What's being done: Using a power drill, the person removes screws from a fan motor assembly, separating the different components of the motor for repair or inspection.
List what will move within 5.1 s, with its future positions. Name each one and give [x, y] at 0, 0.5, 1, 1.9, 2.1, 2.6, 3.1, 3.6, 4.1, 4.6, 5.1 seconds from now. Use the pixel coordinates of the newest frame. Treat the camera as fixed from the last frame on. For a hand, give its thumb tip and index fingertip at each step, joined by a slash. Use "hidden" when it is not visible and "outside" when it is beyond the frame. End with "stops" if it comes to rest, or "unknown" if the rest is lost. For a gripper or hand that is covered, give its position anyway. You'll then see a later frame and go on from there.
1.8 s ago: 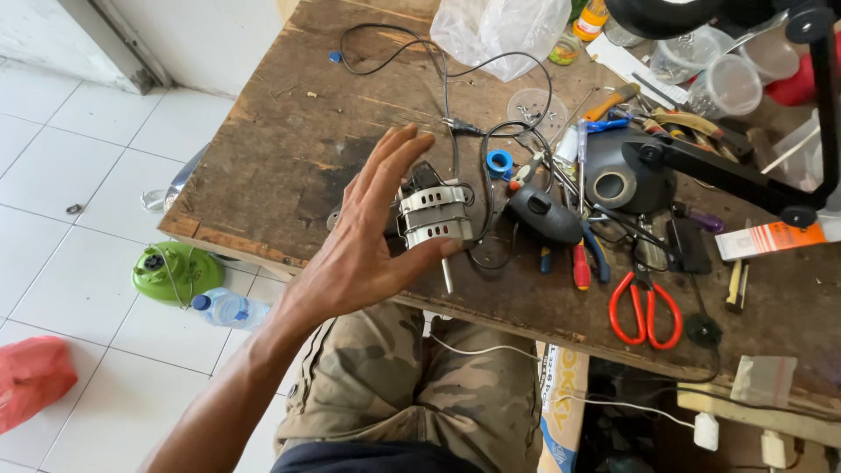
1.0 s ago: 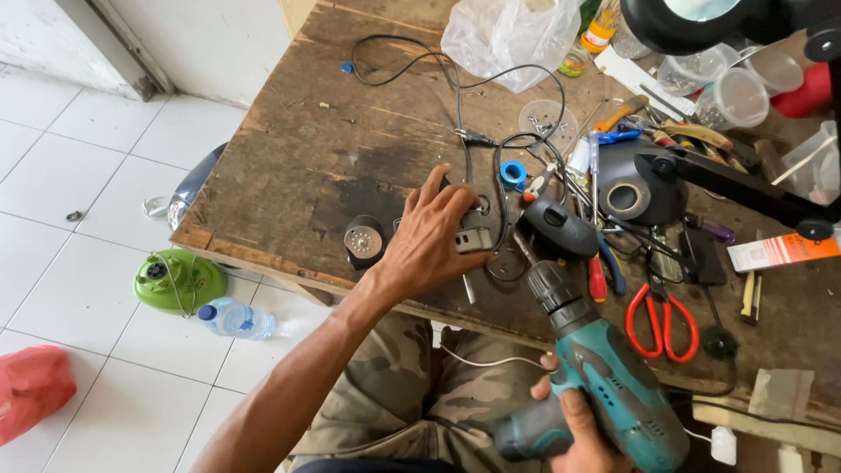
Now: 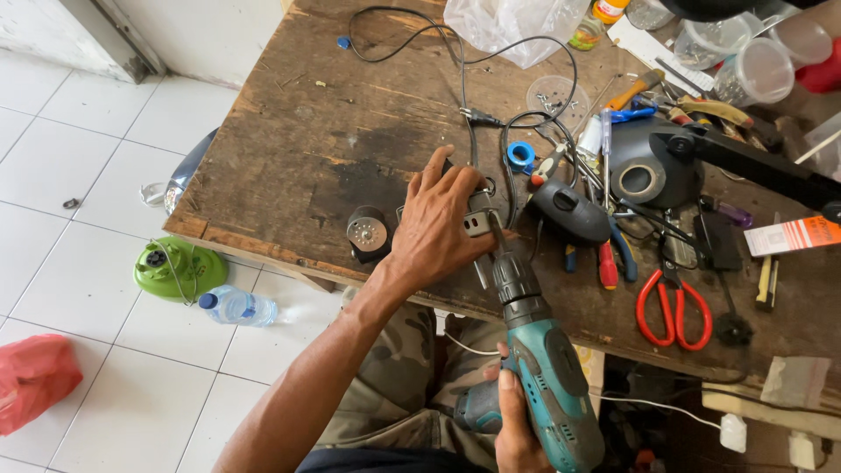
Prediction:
silver fan motor assembly: [474, 217] [473, 211] [472, 181] [454, 190] [458, 190] [466, 199] [484, 204] stops
teal cordless drill: [547, 378] [559, 363] [556, 330] [555, 329] [557, 332] [563, 352] [577, 353] stops
left hand: [509, 239]/[479, 193] [493, 234]/[476, 188] [489, 211]/[484, 162] [475, 155]/[483, 161] [481, 154]/[472, 157] [486, 164]/[486, 164] [480, 175]/[486, 191] [484, 178]/[494, 192] [493, 187]/[499, 194] [491, 209]/[501, 218] [559, 149]/[565, 155]
right hand: [511, 371]/[509, 351] [514, 351]/[491, 377] [517, 323]/[501, 321] [512, 325]/[495, 337] [514, 326]/[501, 317] [522, 350]/[507, 334] [540, 350]/[524, 336] [543, 348]/[525, 333] [541, 345]/[530, 336] [542, 345]/[539, 329] [546, 342]/[540, 330]

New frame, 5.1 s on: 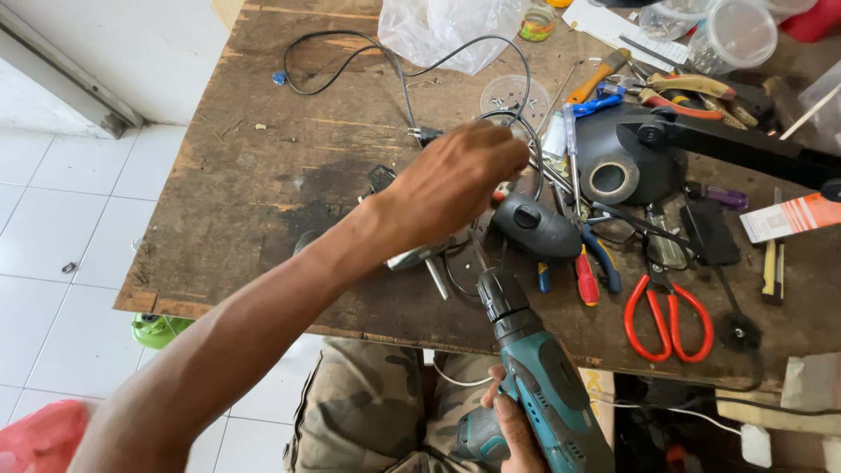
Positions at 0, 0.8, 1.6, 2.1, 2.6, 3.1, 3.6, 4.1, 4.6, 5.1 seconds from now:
silver fan motor assembly: [410, 252] [410, 252] [400, 227] [401, 225] [402, 223] [404, 225] [411, 229] [403, 206] [405, 195] [411, 210]
teal cordless drill: [547, 392] [578, 391] [477, 404] [456, 404] [470, 407] [483, 405] [526, 418] [526, 418] [488, 424] [510, 419]
left hand: [501, 168]/[504, 176] [499, 127]/[504, 100] [401, 274]/[367, 221] [397, 270]/[370, 223] [397, 272]/[370, 224] [379, 276]/[371, 230] [429, 263]/[444, 209] [434, 215]/[411, 179] [443, 192]/[401, 170] [404, 254]/[445, 188]
right hand: [509, 390]/[506, 370] [538, 407]/[527, 382] [441, 417]/[490, 353] [422, 419]/[478, 366] [427, 406]/[427, 389] [444, 409]/[466, 357] [484, 436]/[477, 396] [488, 425]/[528, 369] [450, 436]/[514, 386] [471, 431]/[536, 376]

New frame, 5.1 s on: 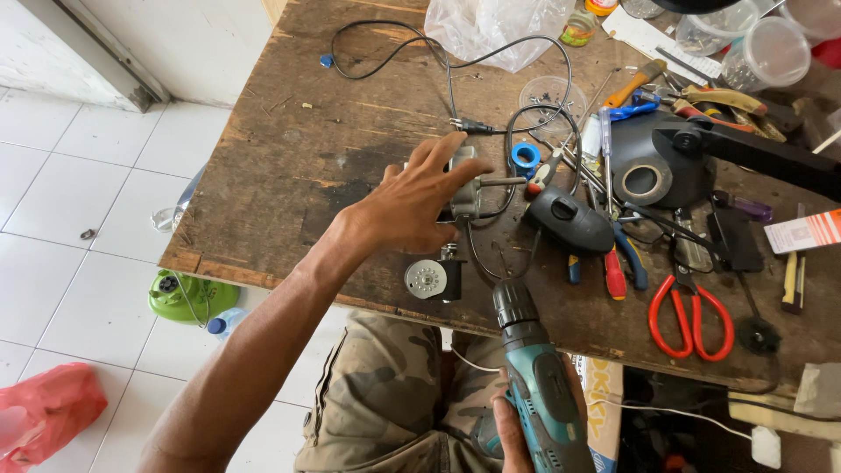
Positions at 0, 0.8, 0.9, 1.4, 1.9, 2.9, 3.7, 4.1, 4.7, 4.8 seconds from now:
silver fan motor assembly: [461, 188] [455, 182] [454, 179] [456, 169] [457, 167] [457, 162] [460, 160] stops
teal cordless drill: [539, 394] [530, 386] [530, 383] [525, 361] [519, 353] [519, 346] [513, 349] [518, 349] [528, 364] [527, 361]
left hand: [446, 231]/[491, 171] [468, 224]/[486, 159] [470, 223]/[485, 139] [468, 219]/[470, 134] [462, 208]/[469, 135] [468, 202]/[465, 137] [466, 204]/[469, 138] [467, 203]/[472, 137] stops
right hand: [501, 402]/[564, 357] [490, 399]/[553, 350] [491, 395]/[552, 346] [484, 370]/[550, 322] [477, 361]/[542, 317] [474, 349]/[540, 304] [474, 353]/[538, 309] [483, 354]/[544, 311] [488, 366]/[553, 329] [488, 365]/[552, 324]

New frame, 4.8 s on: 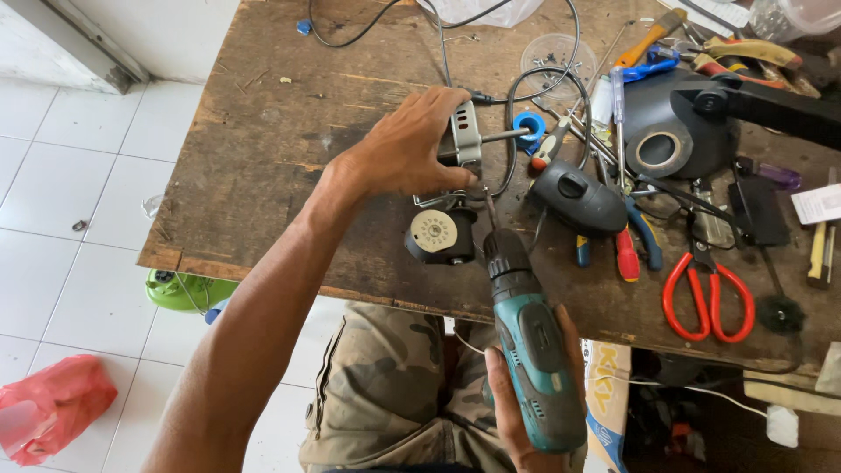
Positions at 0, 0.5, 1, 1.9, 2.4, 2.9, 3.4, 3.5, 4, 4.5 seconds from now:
silver fan motor assembly: [461, 137] [472, 138] [494, 124] [494, 124] [489, 101] stops
teal cordless drill: [535, 349] [556, 348] [577, 351] [569, 350] [527, 329] [525, 316] [520, 317] [527, 314] [522, 318] [518, 321]
left hand: [471, 181]/[472, 101] [476, 179]/[476, 99] [495, 151]/[499, 164] [542, 163]/[498, 118] [485, 135]/[481, 108] [482, 129]/[480, 102] [480, 132]/[479, 102] [481, 127]/[480, 102] [483, 130]/[481, 102] [484, 136]/[481, 108]
right hand: [494, 355]/[561, 310] [509, 355]/[580, 307] [527, 359]/[598, 304] [548, 374]/[596, 324] [489, 338]/[551, 294] [486, 331]/[549, 283] [480, 329]/[547, 281] [486, 327]/[549, 281] [481, 330]/[548, 283] [475, 327]/[545, 284]

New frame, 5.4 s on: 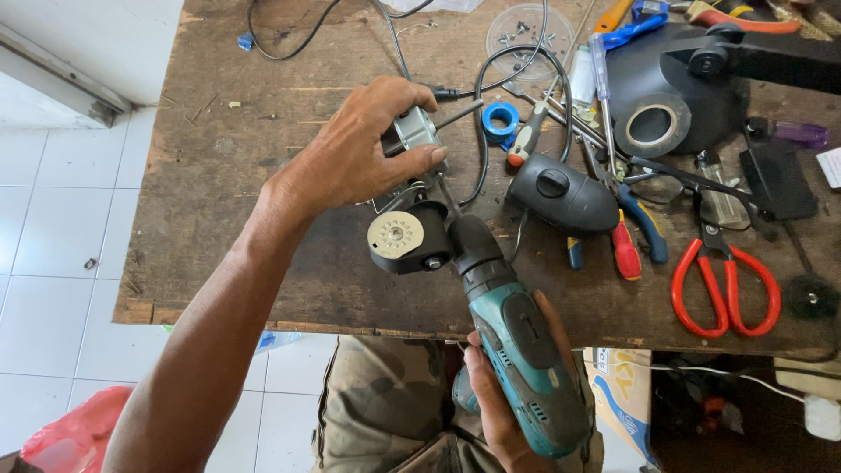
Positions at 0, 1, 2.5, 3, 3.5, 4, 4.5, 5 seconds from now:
silver fan motor assembly: [411, 135] [411, 159] [404, 144] [404, 144] [404, 144] [404, 144] [354, 173] [356, 172]
teal cordless drill: [520, 344] [576, 372] [567, 372] [566, 364] [568, 369] [557, 375] [487, 307] [508, 312]
left hand: [438, 153]/[437, 113] [418, 185]/[425, 135] [429, 145]/[430, 166] [468, 142]/[471, 138] [481, 58]/[483, 54] [415, 137]/[371, 135] [373, 211]/[375, 108] [411, 214]/[376, 109]
right hand: [478, 355]/[538, 295] [527, 383]/[593, 329] [519, 384]/[583, 329] [523, 383]/[586, 326] [527, 392]/[586, 332] [511, 396]/[574, 332] [492, 373]/[516, 270] [475, 361]/[534, 270]

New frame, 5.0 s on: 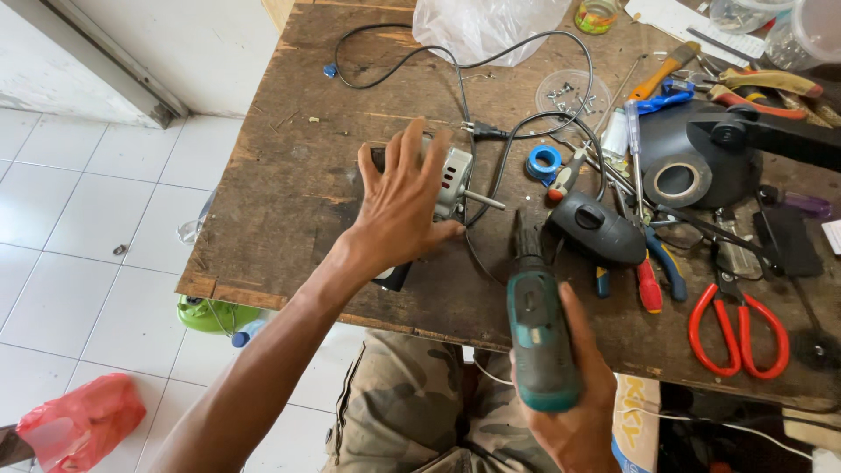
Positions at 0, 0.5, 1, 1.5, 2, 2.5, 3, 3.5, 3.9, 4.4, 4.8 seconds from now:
silver fan motor assembly: [443, 180] [435, 176] [437, 173] [433, 172] [434, 174] [435, 172] [435, 175] [454, 171] [463, 174] [460, 176] [454, 178]
teal cordless drill: [540, 326] [568, 335] [561, 324] [553, 339] [554, 328] [550, 329] [551, 320] [560, 315] [549, 311] stops
left hand: [458, 230]/[447, 137] [438, 227]/[403, 198] [435, 226]/[406, 190] [445, 223]/[400, 185] [434, 227]/[397, 198] [433, 227]/[397, 198] [431, 227]/[399, 193] [403, 189]/[409, 180] [390, 191]/[400, 183] [385, 191]/[394, 184] [382, 193]/[386, 186]
right hand: [506, 368]/[567, 290] [539, 352]/[524, 325] [533, 342]/[518, 315] [524, 362]/[507, 333] [530, 349]/[516, 316] [516, 351]/[493, 334] [529, 333]/[505, 312] [537, 327]/[512, 306] [530, 328]/[507, 314] stops

